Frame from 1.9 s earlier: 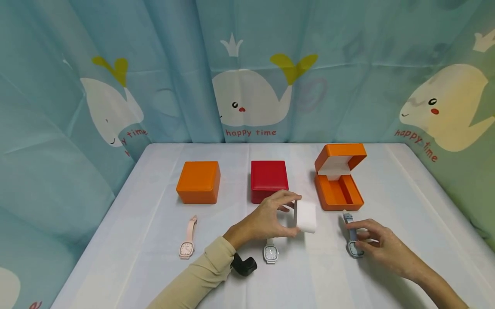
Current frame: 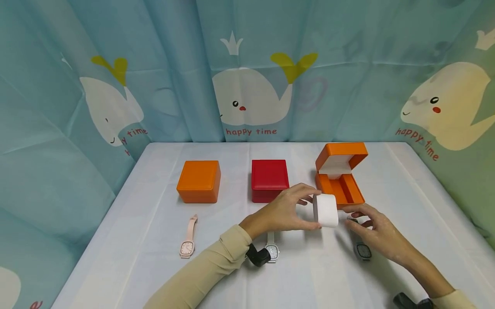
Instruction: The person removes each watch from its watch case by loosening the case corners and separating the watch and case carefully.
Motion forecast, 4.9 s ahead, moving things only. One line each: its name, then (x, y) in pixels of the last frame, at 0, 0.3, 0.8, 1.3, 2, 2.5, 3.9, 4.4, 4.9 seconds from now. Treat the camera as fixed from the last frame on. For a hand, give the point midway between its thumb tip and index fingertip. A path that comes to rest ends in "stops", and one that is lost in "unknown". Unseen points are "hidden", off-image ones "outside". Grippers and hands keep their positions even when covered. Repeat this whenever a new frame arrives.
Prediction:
white watch cushion: (326, 210) (334, 204) (338, 197) (338, 191) (344, 188) stops
left hand: (322, 211) (329, 205) (334, 197) (334, 190) (340, 187) (342, 186) (338, 190) (344, 191) (342, 188)
right hand: (343, 216) (346, 214) (354, 204) (353, 196) (354, 201) (353, 202) (353, 202) (354, 200) (364, 182)

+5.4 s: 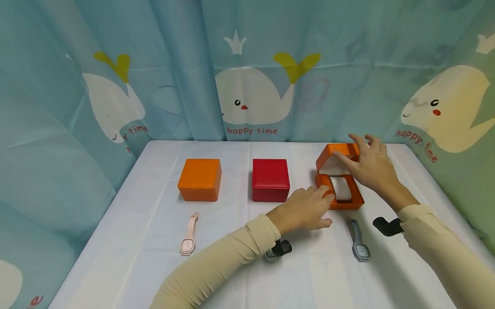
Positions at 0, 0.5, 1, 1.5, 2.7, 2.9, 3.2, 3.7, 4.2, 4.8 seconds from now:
left hand: (332, 211) (327, 219) stops
right hand: (345, 144) (340, 149) (340, 154) (341, 158) (341, 170) (339, 170) (338, 175) (334, 182) (334, 185) (333, 188)

